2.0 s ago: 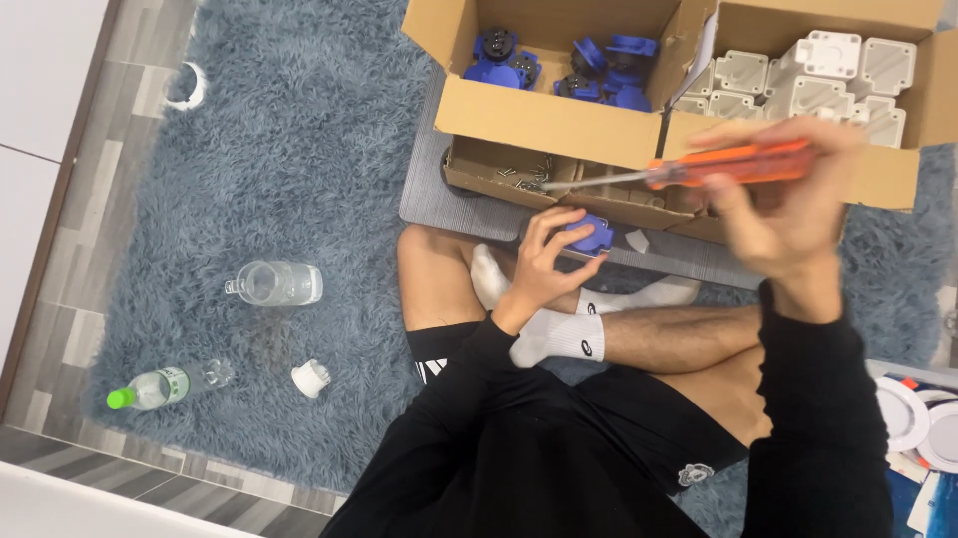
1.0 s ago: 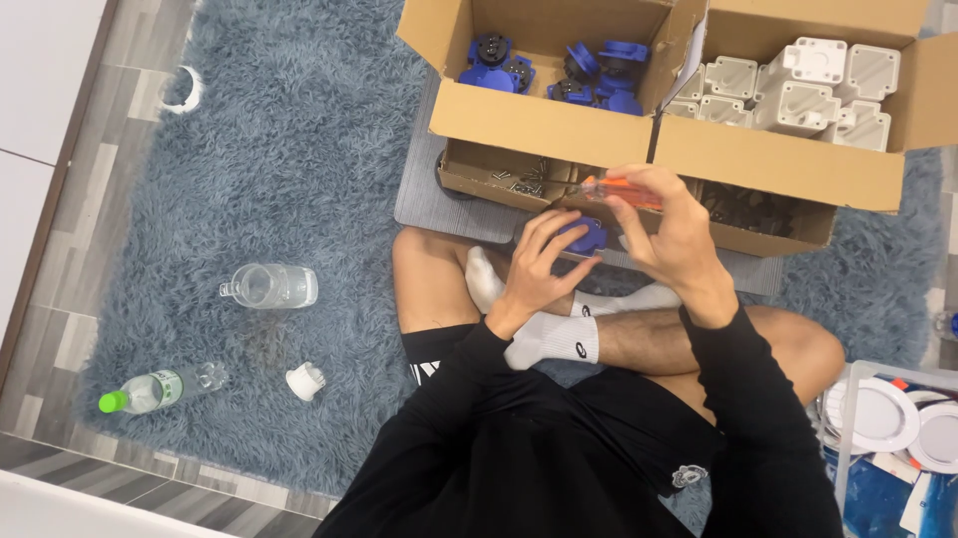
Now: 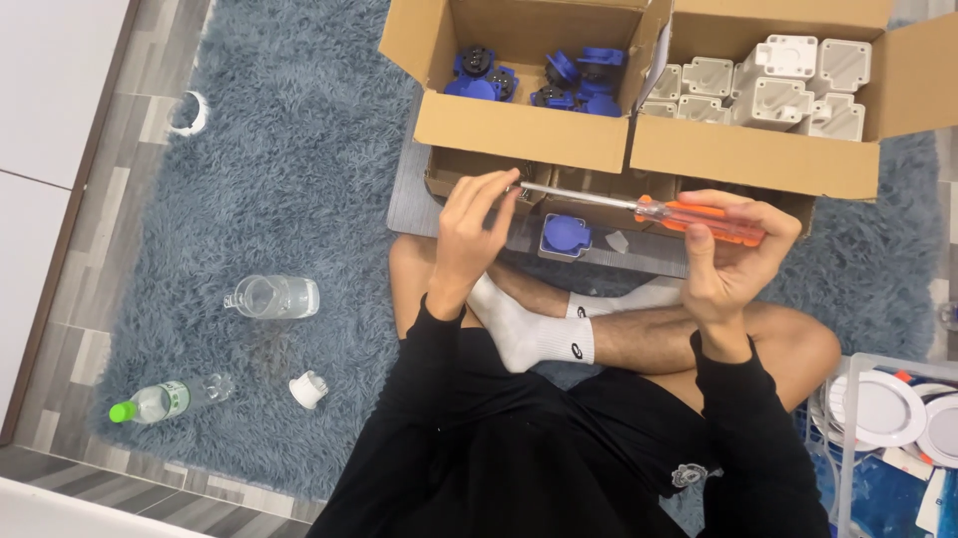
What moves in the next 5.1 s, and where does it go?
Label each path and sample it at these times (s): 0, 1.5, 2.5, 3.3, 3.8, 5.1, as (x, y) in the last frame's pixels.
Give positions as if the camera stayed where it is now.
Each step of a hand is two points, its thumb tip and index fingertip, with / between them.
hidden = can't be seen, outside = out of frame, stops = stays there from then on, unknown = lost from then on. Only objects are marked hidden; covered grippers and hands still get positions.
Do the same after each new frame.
orange-handled screwdriver: (662, 214) (656, 298) (685, 228) (668, 214) (634, 203) (632, 200)
small metal screw: (515, 184) (525, 299) (582, 268) (575, 242) (571, 240) (569, 249)
left hand: (514, 196)/(516, 172) (523, 301)/(520, 294) (581, 269)/(571, 227) (584, 260)/(574, 230) stops
right hand: (694, 222)/(739, 216) (674, 301)/(717, 271) (690, 232)/(770, 178) (664, 217)/(734, 177) (647, 222)/(674, 163) (609, 208)/(642, 146)

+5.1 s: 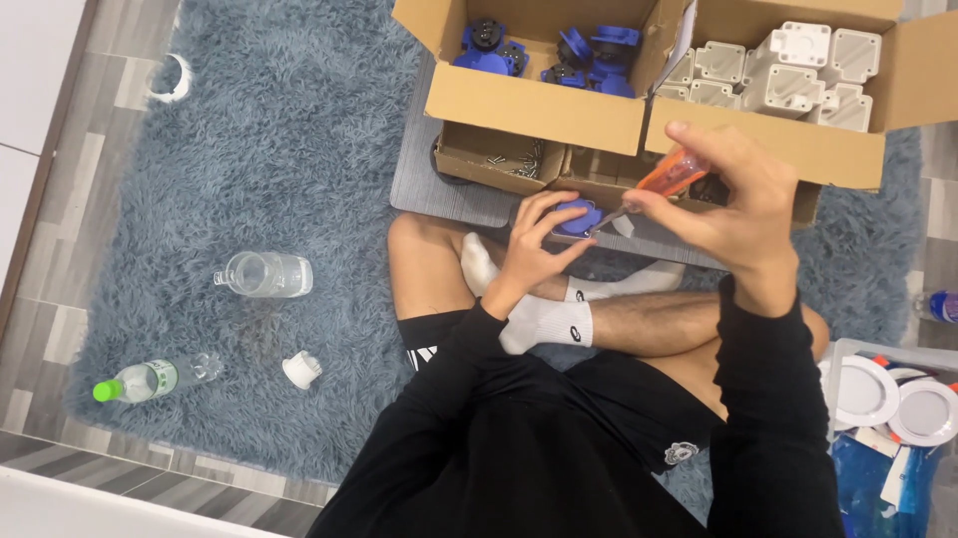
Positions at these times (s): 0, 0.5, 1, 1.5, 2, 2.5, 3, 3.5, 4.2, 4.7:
orange-handled screwdriver: (659, 184) (657, 190) (655, 193) (657, 193) (657, 188) (653, 195) (650, 187) (653, 197) (648, 192) (645, 197)
right hand: (632, 192)/(676, 128) (658, 202)/(664, 122) (629, 191)/(667, 140) (673, 217)/(673, 116) (618, 186)/(663, 135) (666, 220)/(654, 132) (609, 185)/(658, 140) (675, 216)/(660, 124) (617, 209)/(649, 143) (632, 208)/(669, 147)

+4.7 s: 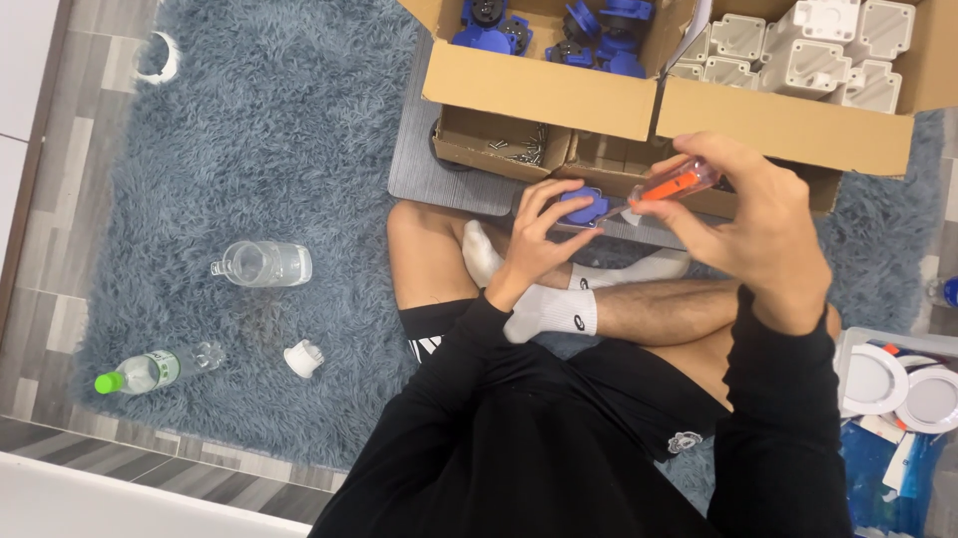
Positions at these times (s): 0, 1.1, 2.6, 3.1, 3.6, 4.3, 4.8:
orange-handled screwdriver: (659, 191) (594, 160) (680, 200) (694, 198) (699, 194) (698, 206) (695, 215)
small metal screw: hidden hidden (533, 157) (536, 148) (543, 145) (547, 164) (535, 183)
left hand: (599, 232)/(591, 200) (597, 223)/(594, 198) (527, 166)/(532, 147) (528, 154)/(535, 138) (536, 151)/(542, 139) (538, 169)/(540, 163) (529, 194)/(533, 177)
right hand: (644, 203)/(687, 138) (591, 167)/(622, 146) (715, 216)/(769, 213) (724, 216)/(781, 211) (728, 211)/(788, 206) (740, 224)/(797, 216) (743, 234)/(795, 225)

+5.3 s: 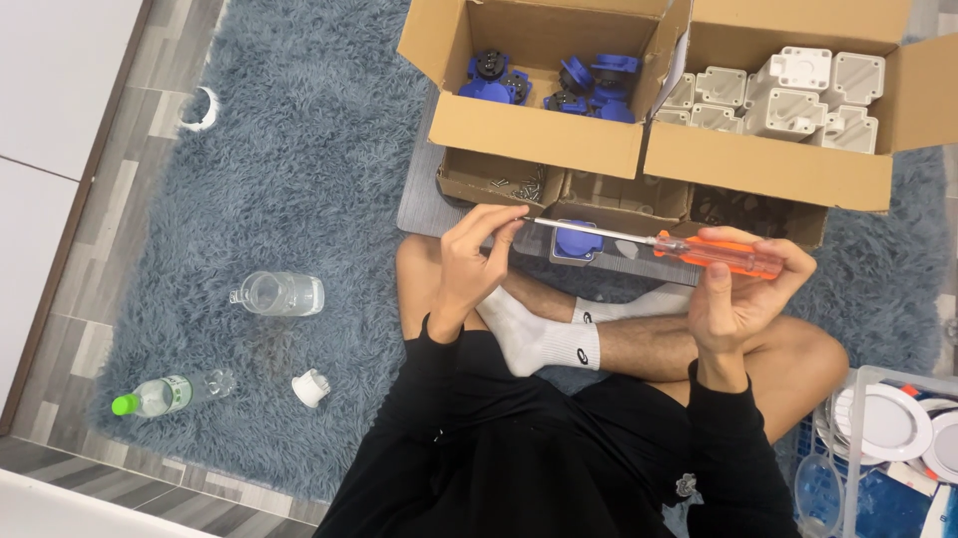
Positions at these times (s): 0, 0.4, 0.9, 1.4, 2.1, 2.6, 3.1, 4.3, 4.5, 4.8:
orange-handled screwdriver: (671, 247) (668, 249) (668, 253) (665, 255) (515, 227) (492, 202) (520, 217) (557, 210) stops
small metal screw: (525, 218) (522, 229) (522, 238) (528, 259) hidden hidden hidden hidden hidden hidden
left hand: (517, 226)/(525, 210) (519, 237)/(528, 222) (517, 246)/(526, 232) (520, 268)/(535, 252) (537, 250)/(507, 194) (516, 219)/(473, 171) (543, 236)/(511, 185) (569, 217)/(584, 184) (572, 226)/(594, 188) (564, 217)/(596, 187)
right hand: (713, 264)/(765, 253) (711, 265)/(761, 252) (713, 268)/(762, 253) (701, 265)/(757, 228) (573, 259)/(590, 223) (556, 264)/(577, 232) stops

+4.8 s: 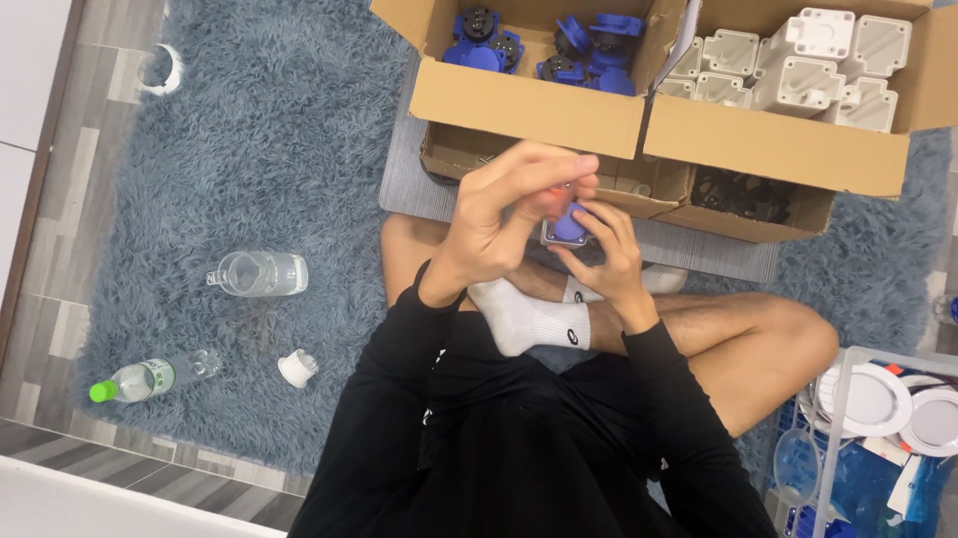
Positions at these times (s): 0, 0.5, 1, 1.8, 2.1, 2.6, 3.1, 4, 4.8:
left hand: (562, 197)/(598, 163) (548, 192)/(589, 157) (544, 195)/(586, 155) (574, 216)/(579, 160) (543, 200)/(586, 160) (550, 197)/(588, 155) (569, 216)/(594, 171) (564, 221)/(590, 169) (554, 207)/(592, 170)

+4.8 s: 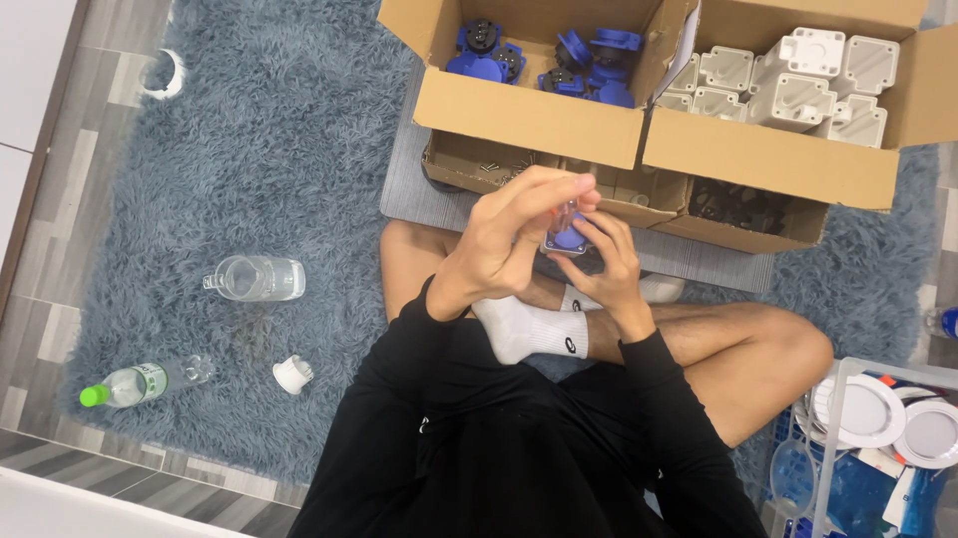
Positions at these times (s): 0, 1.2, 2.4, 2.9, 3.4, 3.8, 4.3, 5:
orange-handled screwdriver: (563, 218) (570, 218) (563, 211) (569, 216) (574, 220) (564, 228) (444, 179) (467, 172)
left hand: (556, 213)/(593, 178) (572, 222)/(601, 185) (580, 227)/(584, 174) (584, 228)/(597, 181) (570, 230)/(598, 186) (581, 239)/(597, 193) (462, 185)/(395, 177) (483, 178)/(437, 161)

